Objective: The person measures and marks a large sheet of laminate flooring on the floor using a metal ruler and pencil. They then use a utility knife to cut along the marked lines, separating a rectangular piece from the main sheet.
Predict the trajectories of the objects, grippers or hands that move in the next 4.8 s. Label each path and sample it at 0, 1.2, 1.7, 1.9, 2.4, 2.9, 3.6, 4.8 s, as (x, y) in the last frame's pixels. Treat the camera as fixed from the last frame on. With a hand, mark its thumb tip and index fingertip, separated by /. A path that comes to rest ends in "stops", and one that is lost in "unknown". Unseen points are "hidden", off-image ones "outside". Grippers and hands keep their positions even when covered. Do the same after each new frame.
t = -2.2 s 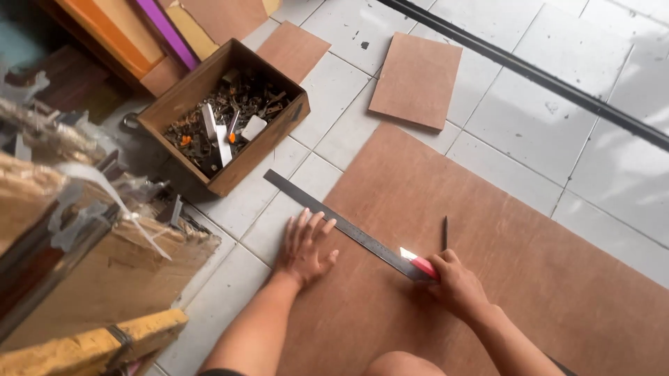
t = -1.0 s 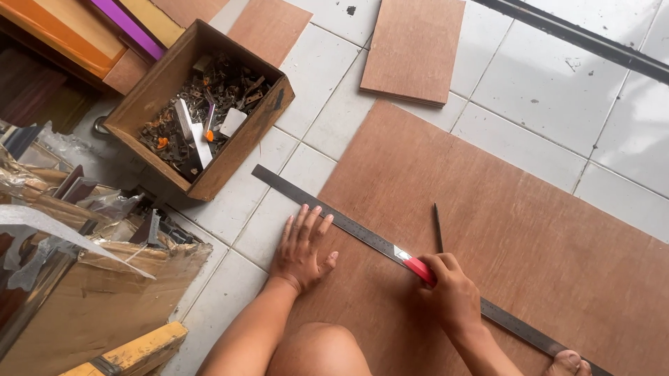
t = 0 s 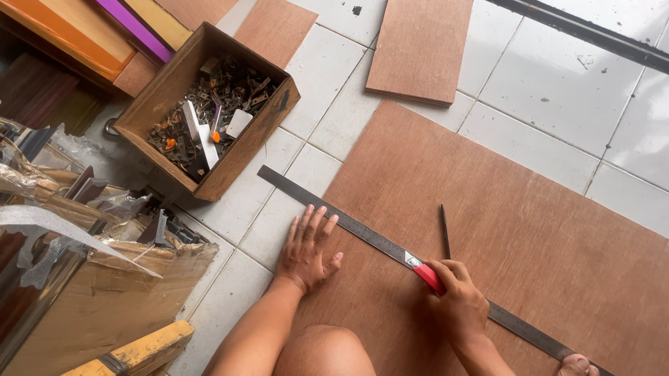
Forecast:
red utility knife: (429, 277) (380, 201) (337, 202) (340, 204) (362, 218) (403, 241) (430, 262) (346, 207)
long metal ruler: (435, 279) (402, 255) stops
right hand: (434, 291)/(428, 265) (374, 214)/(376, 207) (337, 214)/(352, 216) (342, 219)/(354, 217) (367, 234)/(378, 230) (415, 261)/(420, 257) (439, 265)/(452, 274) (345, 217)/(358, 215)

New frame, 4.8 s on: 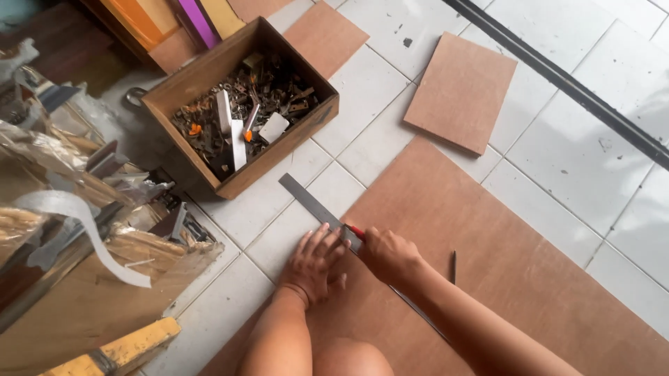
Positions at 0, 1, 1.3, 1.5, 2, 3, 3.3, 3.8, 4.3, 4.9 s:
red utility knife: (359, 233) (348, 222) (352, 227) (356, 231) (368, 244) (429, 301) (418, 268) (354, 230) stops
long metal ruler: (399, 292) (399, 292) (399, 292) (399, 292) (399, 292) (405, 299) (387, 293) (375, 289) (381, 293) (381, 293)
right hand: (357, 243)/(369, 243) (349, 232)/(361, 238) (349, 239)/(362, 243) (357, 246)/(370, 247) (370, 257)/(382, 261) (439, 305)/(448, 316) (418, 281)/(421, 289) (353, 241)/(364, 244) stops

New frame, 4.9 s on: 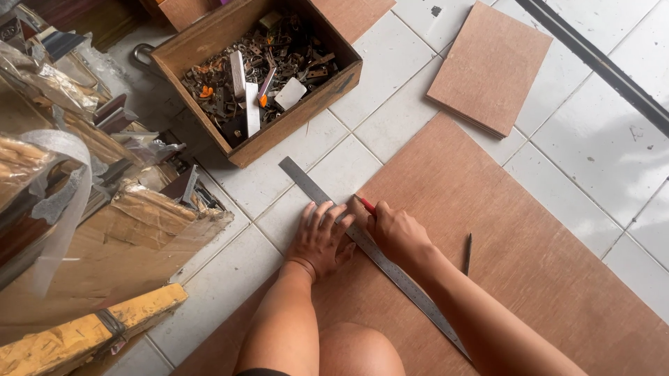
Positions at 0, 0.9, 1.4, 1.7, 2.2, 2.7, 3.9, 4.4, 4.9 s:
red utility knife: (369, 207) (411, 250) (447, 290) (445, 268) (370, 204) (369, 206) (407, 248) (446, 283) (485, 217)
right hand: (368, 217)/(381, 223) (413, 262)/(422, 266) (458, 302)/(470, 311) (453, 285)/(469, 295) (370, 216)/(378, 221) (369, 218)/(379, 221) (409, 256)/(419, 262) (459, 299)/(469, 308) (474, 235)/(489, 229)

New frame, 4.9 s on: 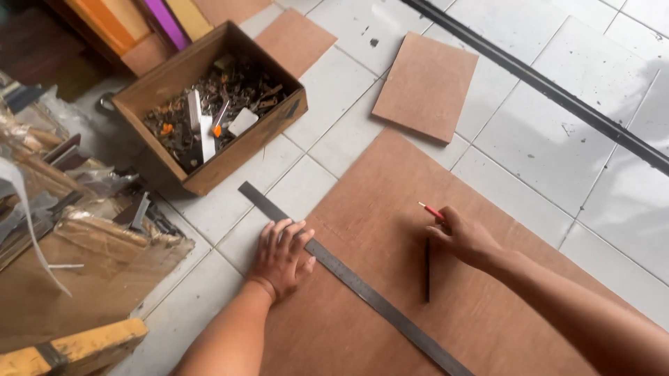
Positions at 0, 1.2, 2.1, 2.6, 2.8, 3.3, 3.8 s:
red utility knife: (437, 215) (438, 234) (524, 274) (534, 280) stops
rectangular brown laminate piece: (395, 209) (395, 193) (388, 201) (522, 160) (504, 139) (494, 156) (646, 158)
left hand: (313, 257)/(312, 229) (375, 189)/(349, 185) (343, 197)/(337, 209) (468, 179)/(437, 184) (536, 147)/(461, 144) (519, 40)/outside (332, 122)/(324, 108)
right hand: (428, 233)/(443, 227) (435, 268)/(438, 238) (514, 257)/(528, 260) (573, 201)/(562, 187) (550, 172)/(562, 164) (523, 199)/(534, 187) outside

